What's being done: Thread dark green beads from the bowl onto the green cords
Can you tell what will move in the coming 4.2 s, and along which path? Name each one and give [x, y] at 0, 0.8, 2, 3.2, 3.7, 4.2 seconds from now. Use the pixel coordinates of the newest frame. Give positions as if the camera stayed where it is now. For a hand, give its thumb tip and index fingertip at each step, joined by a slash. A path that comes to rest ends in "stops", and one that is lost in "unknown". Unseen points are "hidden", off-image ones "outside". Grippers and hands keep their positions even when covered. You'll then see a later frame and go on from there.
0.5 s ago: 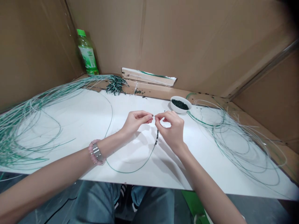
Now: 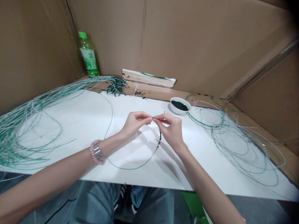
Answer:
green cord with dark beads: [127, 169] [128, 168] [146, 152] [137, 164] stops
left hand: [154, 119]/[153, 120] [156, 116]/[154, 118] [165, 114]/[164, 114] [156, 120]/[156, 119] stops
right hand: [155, 119]/[152, 121] [159, 121]/[159, 122] [179, 105]/[177, 108] [158, 121]/[158, 122] stops

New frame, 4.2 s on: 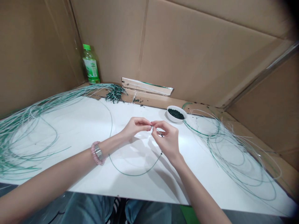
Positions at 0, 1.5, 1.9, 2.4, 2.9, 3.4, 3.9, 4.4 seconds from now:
green cord with dark beads: [129, 175] [128, 175] [127, 175] [126, 179] [127, 179] [126, 179] [126, 181] [133, 167]
left hand: [151, 129]/[151, 126] [153, 129]/[151, 129] [152, 126]/[151, 125] [152, 127]/[151, 126] [153, 127]/[151, 126] [152, 127]/[150, 126] [152, 126]/[150, 127] [160, 115]/[160, 118]
right hand: [154, 130]/[153, 130] [153, 126]/[153, 129] [154, 125]/[153, 127] [154, 128]/[153, 130] [155, 128]/[153, 130] [154, 127]/[150, 129] [155, 129]/[153, 130] [166, 119]/[166, 120]

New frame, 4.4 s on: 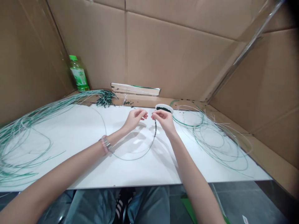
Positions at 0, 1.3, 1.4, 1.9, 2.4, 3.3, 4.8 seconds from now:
green cord with dark beads: [127, 160] [123, 166] [124, 166] [123, 167] [122, 167] stops
left hand: [147, 113]/[148, 116] [135, 120]/[136, 122] [135, 121]/[136, 123] [137, 123]/[138, 123] [136, 123]/[137, 124] [137, 124]/[139, 123] [139, 123]/[136, 122]
right hand: [152, 115]/[153, 115] [139, 124]/[140, 126] [139, 124]/[140, 126] [139, 124]/[140, 126] [139, 125]/[139, 127] [139, 126]/[139, 128] [141, 123]/[140, 123]

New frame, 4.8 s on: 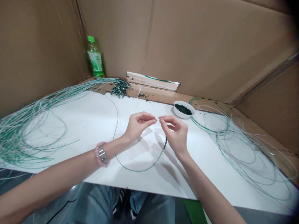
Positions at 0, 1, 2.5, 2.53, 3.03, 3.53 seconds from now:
left hand: [158, 122]/[154, 120] [157, 124]/[155, 123] [153, 119]/[152, 122] [153, 118]/[152, 122] [158, 123]/[156, 127] [162, 129]/[158, 131]
right hand: [161, 122]/[160, 122] [161, 125]/[157, 127] [158, 124]/[155, 127] [157, 125]/[155, 128] [163, 117]/[161, 117] [160, 116]/[160, 118]

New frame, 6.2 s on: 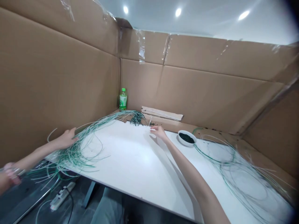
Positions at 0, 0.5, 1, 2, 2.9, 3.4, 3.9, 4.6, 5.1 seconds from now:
pale green cord: hidden hidden hidden [277, 146] [258, 131] [256, 134] [254, 137] [273, 119] hidden
left hand: [77, 136]/[76, 131] [154, 147]/[153, 136] [201, 158]/[204, 160] [231, 142]/[226, 144] [228, 141]/[228, 139] [205, 157]/[203, 158] [214, 153]/[213, 155] [278, 121]/[273, 122] [259, 184]/[266, 173]
right hand: [150, 128]/[150, 128] [234, 169]/[228, 167] [243, 185]/[245, 190] [280, 126]/[274, 126] [271, 124]/[268, 126] unknown

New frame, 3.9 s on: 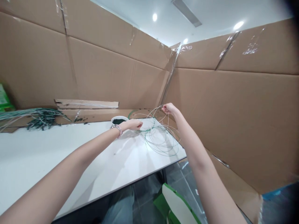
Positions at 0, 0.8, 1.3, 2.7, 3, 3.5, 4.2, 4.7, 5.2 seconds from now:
pale green cord: [158, 108] [159, 93] hidden [64, 84] [61, 82] [57, 80] [51, 112] [21, 133] [93, 177]
left hand: [139, 127]/[139, 129] [160, 94]/[159, 95] [159, 135]/[162, 127] [21, 121]/outside [20, 123]/outside [15, 127]/outside [23, 138]/[8, 150] [30, 141]/[34, 147] outside
right hand: [161, 104]/[161, 105] [159, 94]/[158, 94] unknown

